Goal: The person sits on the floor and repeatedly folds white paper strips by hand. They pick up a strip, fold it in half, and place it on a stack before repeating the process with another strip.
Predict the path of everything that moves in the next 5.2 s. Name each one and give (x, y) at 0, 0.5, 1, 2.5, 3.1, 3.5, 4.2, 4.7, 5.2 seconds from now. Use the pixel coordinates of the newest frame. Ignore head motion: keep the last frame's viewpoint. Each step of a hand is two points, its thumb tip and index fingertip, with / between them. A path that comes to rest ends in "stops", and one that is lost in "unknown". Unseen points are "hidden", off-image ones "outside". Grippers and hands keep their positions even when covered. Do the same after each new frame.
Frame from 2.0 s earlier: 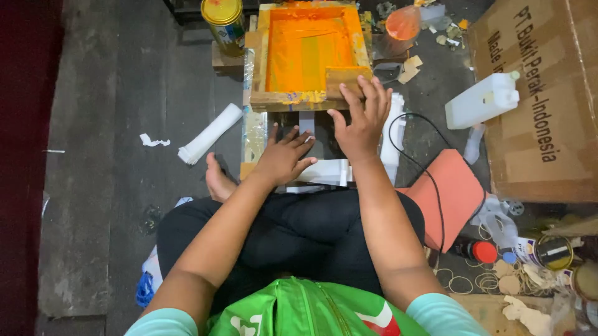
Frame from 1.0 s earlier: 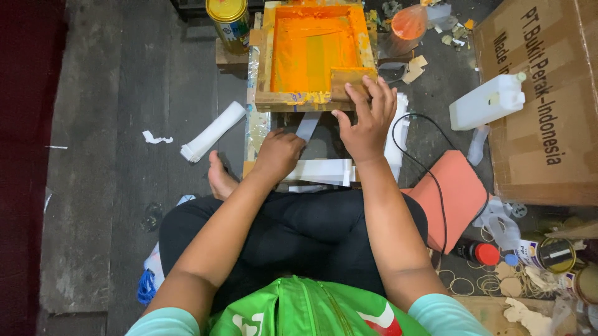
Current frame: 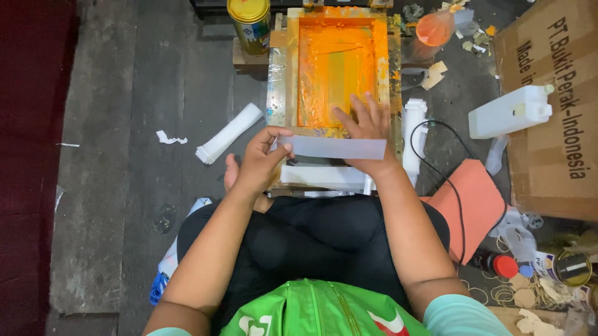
translucent white paper strip: (332, 148) (343, 146) (359, 175) (327, 153) (287, 136) (279, 134) (277, 133) (277, 137) (279, 141)
left hand: (288, 144)/(291, 132) (295, 142)/(297, 133) (309, 156)/(309, 155) (280, 133)/(282, 137) (246, 125)/(247, 122) (236, 124)/(238, 125) (274, 132)/(290, 119) (291, 138)/(300, 122) (297, 140)/(306, 127)
right hand: (340, 143)/(334, 111) (321, 149)/(317, 123) (315, 157)/(307, 141) (320, 146)/(311, 136) stops

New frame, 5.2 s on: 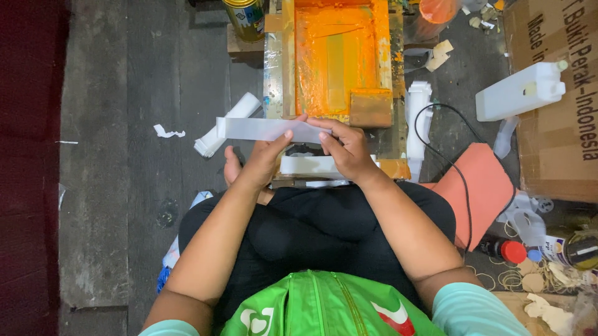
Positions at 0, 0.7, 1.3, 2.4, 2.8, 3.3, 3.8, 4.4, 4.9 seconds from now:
translucent white paper strip: (275, 131) (274, 131) (274, 131) (280, 123) (284, 120) (284, 118) (287, 117) (291, 115) (297, 116)
left hand: (294, 130)/(303, 115) (294, 126)/(291, 114) (295, 129)/(286, 119) (273, 116)/(284, 113) (267, 112)/(275, 111) (257, 112)/(270, 115) (250, 111)/(258, 115) (249, 111)/(254, 108) (251, 113)/(252, 103)
right hand: (321, 133)/(309, 121) (320, 132)/(306, 120) (320, 134)/(306, 121) (334, 127)/(323, 118) (339, 124)/(329, 115) (340, 123)/(329, 115) (341, 121)/(332, 111) (341, 116)/(333, 110) (345, 114)/(340, 110)

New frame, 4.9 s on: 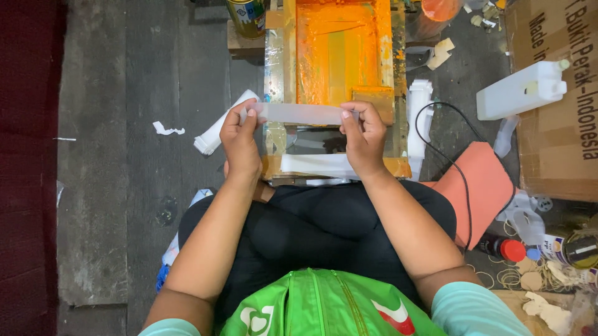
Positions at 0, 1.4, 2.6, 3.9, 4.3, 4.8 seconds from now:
translucent white paper strip: (299, 114) (309, 105) (309, 105) (224, 103) (230, 110) (234, 111)
left hand: (252, 110)/(253, 100) (259, 112)/(260, 107) (254, 108)/(250, 97) (200, 126)/(209, 117) (210, 132)/(215, 128) (215, 131)/(214, 126)
right hand: (347, 112)/(343, 108) (362, 106)/(358, 102) (354, 107)/(363, 89) (244, 83)/(235, 73) (250, 87)/(241, 79) (259, 94)/(255, 86)

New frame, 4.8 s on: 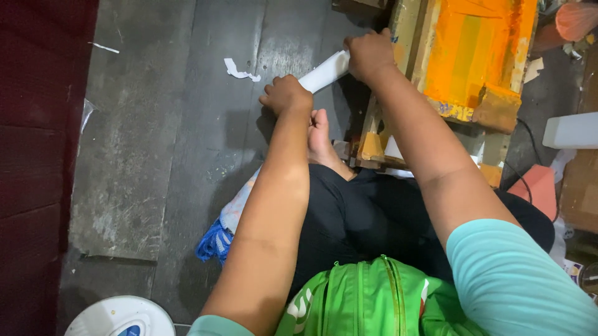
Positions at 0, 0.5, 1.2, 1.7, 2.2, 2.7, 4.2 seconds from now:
left hand: (299, 94)/(295, 87) (305, 97)/(291, 77) (307, 105)/(295, 86) (302, 107)/(294, 91) (306, 107)/(286, 78) (318, 97)/(282, 53) (388, 164)/(396, 138)
right hand: (354, 63)/(350, 52) (355, 65)/(350, 43) (348, 72)/(344, 54) (349, 74)/(345, 55) (344, 73)/(348, 49) (337, 59)/(339, 47) (453, 193)/(460, 165)

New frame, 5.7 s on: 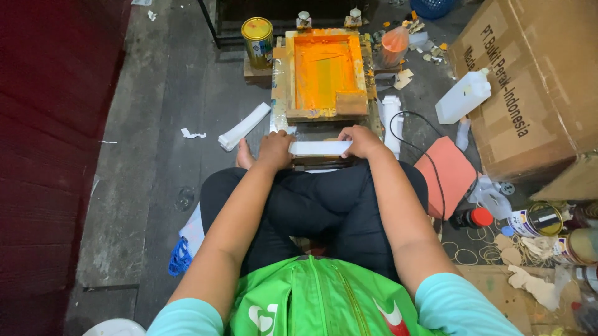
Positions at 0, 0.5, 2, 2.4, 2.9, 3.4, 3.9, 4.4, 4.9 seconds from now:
translucent white paper strip: (319, 147) (321, 141) (324, 114) (342, 111) (336, 108) (349, 98) (336, 95) (315, 116) (297, 112)
left hand: (292, 155)/(293, 141) (293, 149)/(297, 135) (282, 113)/(285, 109) (299, 115)/(301, 115) (295, 113)/(296, 115) (316, 129)/(315, 129) (323, 130)/(325, 119) (312, 118)/(314, 115) (301, 106)/(301, 109)
right hand: (343, 157)/(341, 142) (347, 149)/(345, 136) (335, 122)/(338, 121) (325, 108)/(321, 109) (338, 107)/(338, 112) (338, 102)/(340, 100) (335, 103)/(336, 101) (319, 118)/(318, 121) (315, 133)/(317, 138)

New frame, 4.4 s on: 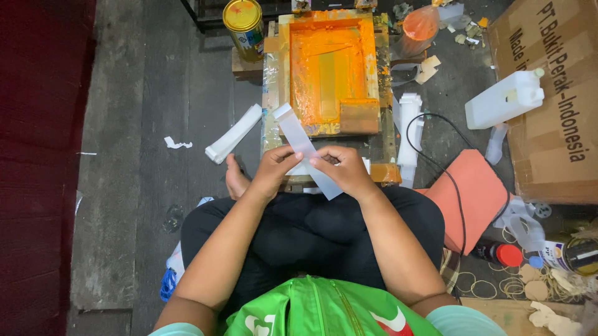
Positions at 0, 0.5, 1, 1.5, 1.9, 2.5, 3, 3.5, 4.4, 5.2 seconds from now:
translucent white paper strip: (307, 151) (284, 146) (312, 132) (335, 147) (346, 145) (341, 146) (325, 141) (307, 137) (293, 134) (294, 133)
left hand: (303, 152)/(307, 146) (289, 140)/(290, 140) (283, 137)/(281, 141) (300, 148)/(303, 156) (298, 148)/(301, 150) (292, 146)/(296, 151) (277, 140)/(281, 149) (259, 136)/(263, 143) (246, 135)/(252, 144) (249, 134)/(254, 141)
right hand: (311, 158)/(311, 159) (307, 172)/(309, 177) (355, 132)/(355, 134) (321, 154)/(322, 163) (325, 146)/(326, 151) (328, 145)/(323, 137) (332, 143)/(329, 133) (336, 139)/(335, 127) stops

